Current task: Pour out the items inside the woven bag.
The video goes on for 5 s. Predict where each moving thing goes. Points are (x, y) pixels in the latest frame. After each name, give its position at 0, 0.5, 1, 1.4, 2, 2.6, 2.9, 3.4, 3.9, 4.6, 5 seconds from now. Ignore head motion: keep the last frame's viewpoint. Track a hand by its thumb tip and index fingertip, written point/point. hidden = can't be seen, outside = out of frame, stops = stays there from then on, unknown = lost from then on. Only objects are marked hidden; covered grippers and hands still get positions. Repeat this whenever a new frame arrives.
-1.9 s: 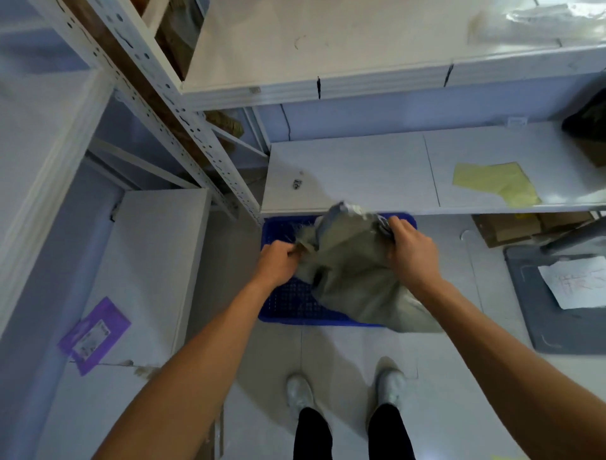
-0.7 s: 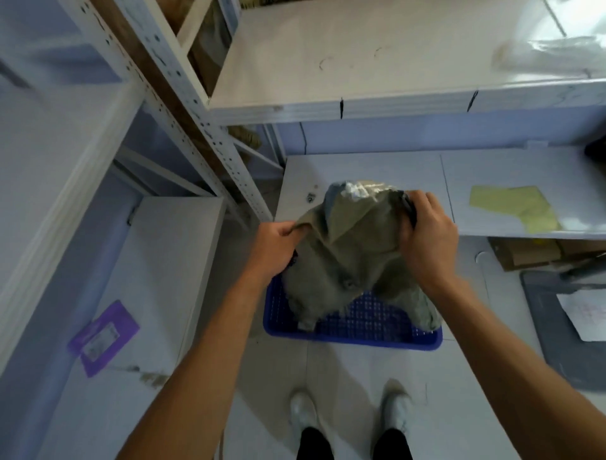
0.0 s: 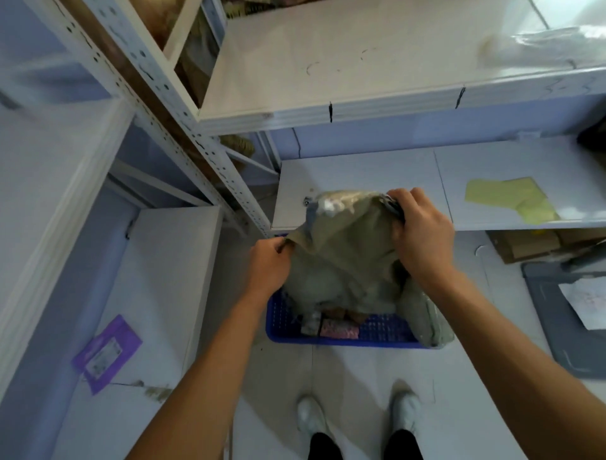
green woven bag: (348, 258) (348, 258) (339, 249) (335, 246) (352, 260) (359, 260) (334, 243) (303, 212) (311, 210) (339, 194) (313, 175)
black utility knife: (395, 209) (394, 191) (404, 194) (403, 195) (410, 195) (424, 264) (392, 283) (377, 237) (448, 164) (486, 26) outside
left hand: (292, 241)/(287, 263) (280, 234)/(292, 237) (273, 229)/(281, 235) (263, 219)/(269, 225) (309, 234)/(285, 194) (321, 147)/(340, 143) (293, 117)/(317, 102) (252, 110)/(271, 90) (162, 66)/(180, 63) (237, 17)/(257, 77) outside
right hand: (400, 214)/(392, 199) (392, 197)/(388, 187) (401, 202)/(398, 189) (401, 201)/(396, 192) (401, 195)/(396, 195) (396, 273)/(432, 234) (370, 278)/(404, 265) (368, 236)/(392, 233) (454, 167)/(459, 168) outside/(412, 37) outside

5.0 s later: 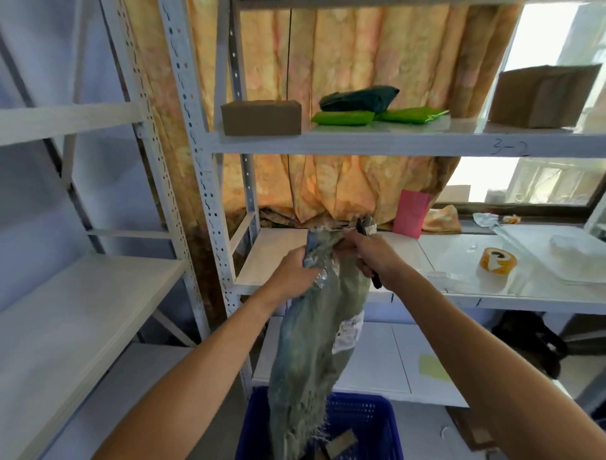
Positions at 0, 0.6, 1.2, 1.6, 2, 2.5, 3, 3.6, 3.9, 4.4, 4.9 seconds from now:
green woven bag: (317, 332) (293, 322) (322, 348) (311, 372) (317, 335) (309, 336) (307, 356) (331, 341) (326, 328) (292, 315) (310, 375)
black utility knife: (370, 256) (367, 312) (372, 265) (386, 287) (368, 267) (363, 281) (351, 300) (347, 305) (360, 269) (340, 303) (352, 304)
left hand: (326, 268)/(325, 256) (257, 208)/(270, 215) (249, 275)/(258, 274) (252, 286)/(268, 295) (266, 288)/(261, 289) (277, 272)/(274, 282) (269, 303)/(252, 307) (323, 300)/(316, 296) (295, 292)/(299, 285) (269, 253)/(282, 253) (256, 298)/(268, 301)
right hand: (345, 232)/(340, 252) (341, 292)/(356, 310) (353, 252)/(349, 268) (364, 268)/(375, 278) (367, 282)/(358, 257) (344, 306)/(357, 278) (353, 303)/(367, 306) (316, 290)/(329, 305) (337, 271)/(346, 266) (305, 313)/(321, 290) (325, 299)/(337, 311)

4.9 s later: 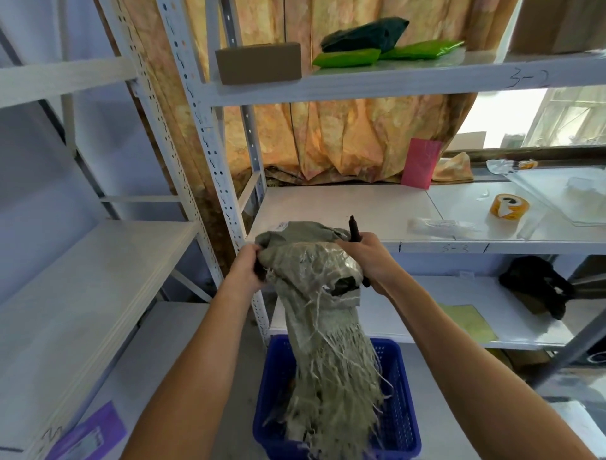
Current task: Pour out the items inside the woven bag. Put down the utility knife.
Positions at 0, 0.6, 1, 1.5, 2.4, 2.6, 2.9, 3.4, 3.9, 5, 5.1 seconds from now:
green woven bag: (320, 313) (345, 319) (359, 327) (316, 303) (353, 339) (390, 361) (445, 378) (443, 373) (449, 383) (444, 419) (444, 419)
black utility knife: (358, 247) (345, 234) (343, 244) (384, 328) (376, 330) (414, 347) (446, 352) (491, 361) (486, 420) (461, 433) (462, 433)
left hand: (266, 248)/(278, 251) (335, 264)/(331, 248) (348, 307)/(346, 281) (291, 304)/(305, 305) (350, 359)/(353, 360) (404, 350)/(410, 360) (453, 368)/(457, 376) (429, 374)/(450, 378) (439, 378)/(445, 385) (458, 421)/(442, 425) (460, 422)/(436, 427)
right hand: (331, 243)/(343, 253) (334, 236)/(348, 247) (332, 246)/(345, 257) (375, 327)/(367, 329) (363, 329)/(373, 322) (400, 345)/(412, 340) (456, 360)/(471, 339) (477, 348)/(478, 354) (470, 379)/(463, 383) (454, 431)/(462, 423) (455, 431)/(464, 425)

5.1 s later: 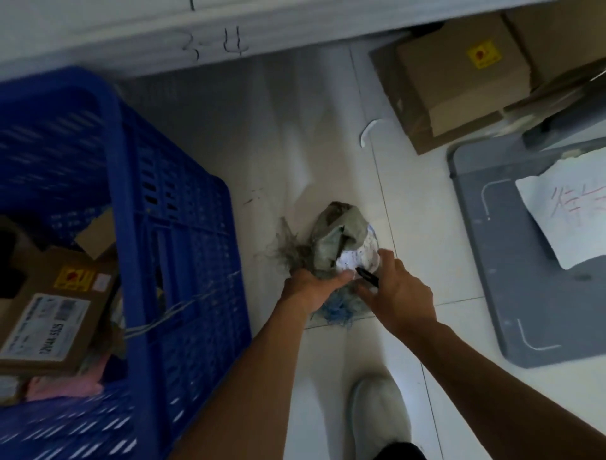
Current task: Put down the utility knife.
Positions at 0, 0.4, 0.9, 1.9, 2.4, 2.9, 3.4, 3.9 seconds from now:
green woven bag: (333, 254) (358, 246) (358, 246) (358, 246) (358, 246) (358, 246) (358, 246) hidden
black utility knife: (369, 277) (391, 310) hidden hidden hidden outside outside outside
left hand: (363, 267)/(321, 265) (353, 303)/(298, 278) unknown
right hand: (353, 280)/(378, 257) (383, 325)/(396, 274) unknown

